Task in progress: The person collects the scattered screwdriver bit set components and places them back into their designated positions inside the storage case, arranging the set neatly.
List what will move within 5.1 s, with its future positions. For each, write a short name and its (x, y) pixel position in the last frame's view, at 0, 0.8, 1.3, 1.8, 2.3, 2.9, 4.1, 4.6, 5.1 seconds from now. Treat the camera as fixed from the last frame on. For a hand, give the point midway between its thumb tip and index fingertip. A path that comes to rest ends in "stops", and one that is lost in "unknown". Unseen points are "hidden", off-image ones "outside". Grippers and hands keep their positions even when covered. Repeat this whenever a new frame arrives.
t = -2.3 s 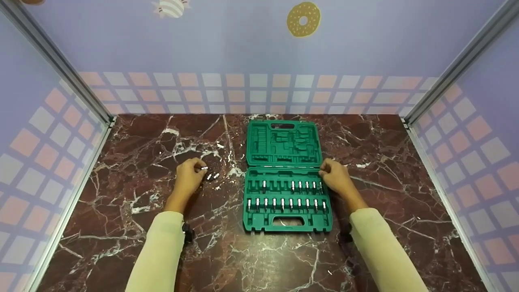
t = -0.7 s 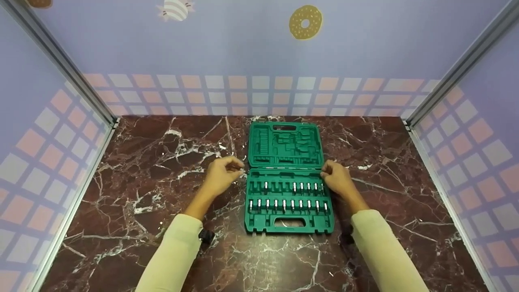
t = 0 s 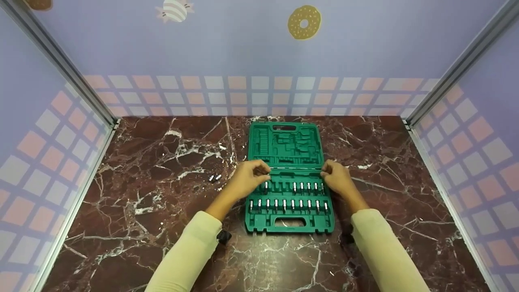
silver socket screwdriver bit: (267, 174) (286, 180) (288, 184) stops
left hand: (268, 172) (286, 179) (288, 180) (288, 177) (288, 177) (287, 177) (270, 168) (249, 168) (225, 169)

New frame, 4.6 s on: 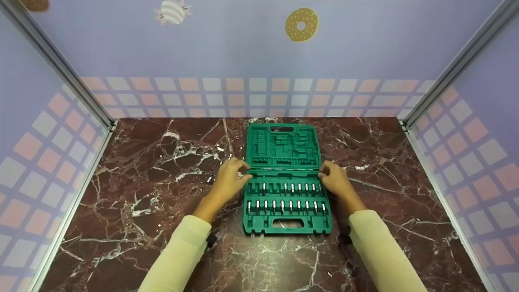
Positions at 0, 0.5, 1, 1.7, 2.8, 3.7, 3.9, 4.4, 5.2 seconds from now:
silver socket screwdriver bit: (208, 180) (208, 180) (208, 180) (207, 179) (204, 176) (217, 168) (224, 168) (242, 171) (268, 177)
left hand: (247, 169) (223, 171) (208, 175) (207, 175) (203, 171) (218, 163) (223, 164) (241, 167) (270, 174)

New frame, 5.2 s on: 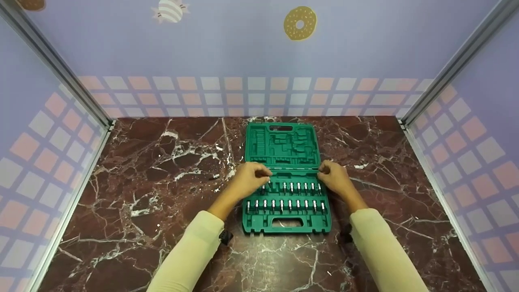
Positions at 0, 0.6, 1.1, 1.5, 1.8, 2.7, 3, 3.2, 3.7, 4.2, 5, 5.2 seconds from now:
silver socket screwdriver bit: (267, 176) (276, 181) (279, 185) stops
left hand: (269, 174) (277, 178) (278, 180) (279, 178) (278, 178) (274, 171) (265, 167) (259, 163) (237, 165) (221, 171) (216, 173) (215, 173)

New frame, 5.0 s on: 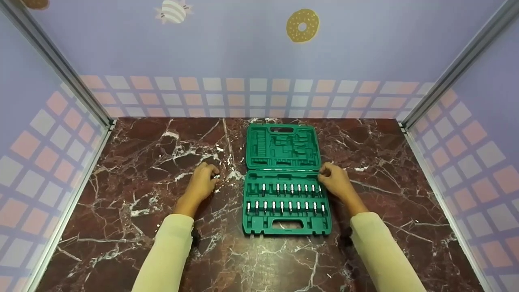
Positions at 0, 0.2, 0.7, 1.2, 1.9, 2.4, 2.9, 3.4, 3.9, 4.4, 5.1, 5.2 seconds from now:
silver socket screwdriver bit: (216, 177) (216, 176) (219, 173) (231, 173) (251, 174) (263, 179) (270, 183) (272, 186) stops
left hand: (216, 174) (216, 174) (219, 172) (230, 170) (252, 172) (263, 177) (270, 181) stops

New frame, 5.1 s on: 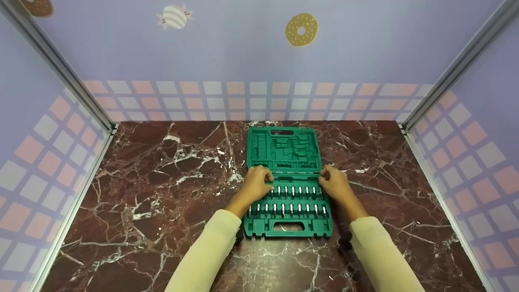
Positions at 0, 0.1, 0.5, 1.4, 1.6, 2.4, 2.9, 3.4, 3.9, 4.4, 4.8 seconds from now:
silver socket screwdriver bit: (272, 191) (272, 192) (268, 181) stops
left hand: (271, 181) (271, 181) (275, 166) (246, 153) (246, 154) (248, 152) (247, 147) (247, 140) (247, 136) (246, 140) (244, 142)
right hand: (318, 174) (318, 173) (313, 164) (316, 152) (315, 153) (317, 151) (321, 147) (323, 136) (329, 134) (331, 142) (331, 143)

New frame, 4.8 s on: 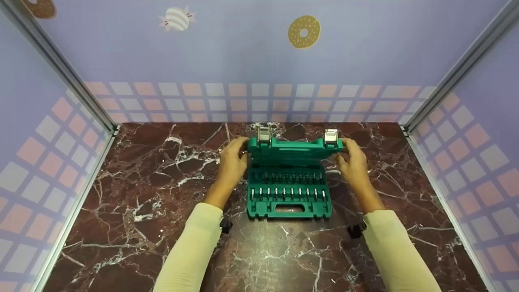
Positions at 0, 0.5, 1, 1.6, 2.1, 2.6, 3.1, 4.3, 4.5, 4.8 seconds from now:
left hand: (246, 144) (245, 145) (249, 148) (247, 153) (246, 164) (251, 165) (253, 165) (254, 177) stops
right hand: (333, 145) (333, 146) (334, 151) (328, 156) (328, 165) (326, 165) (327, 166) (321, 175) stops

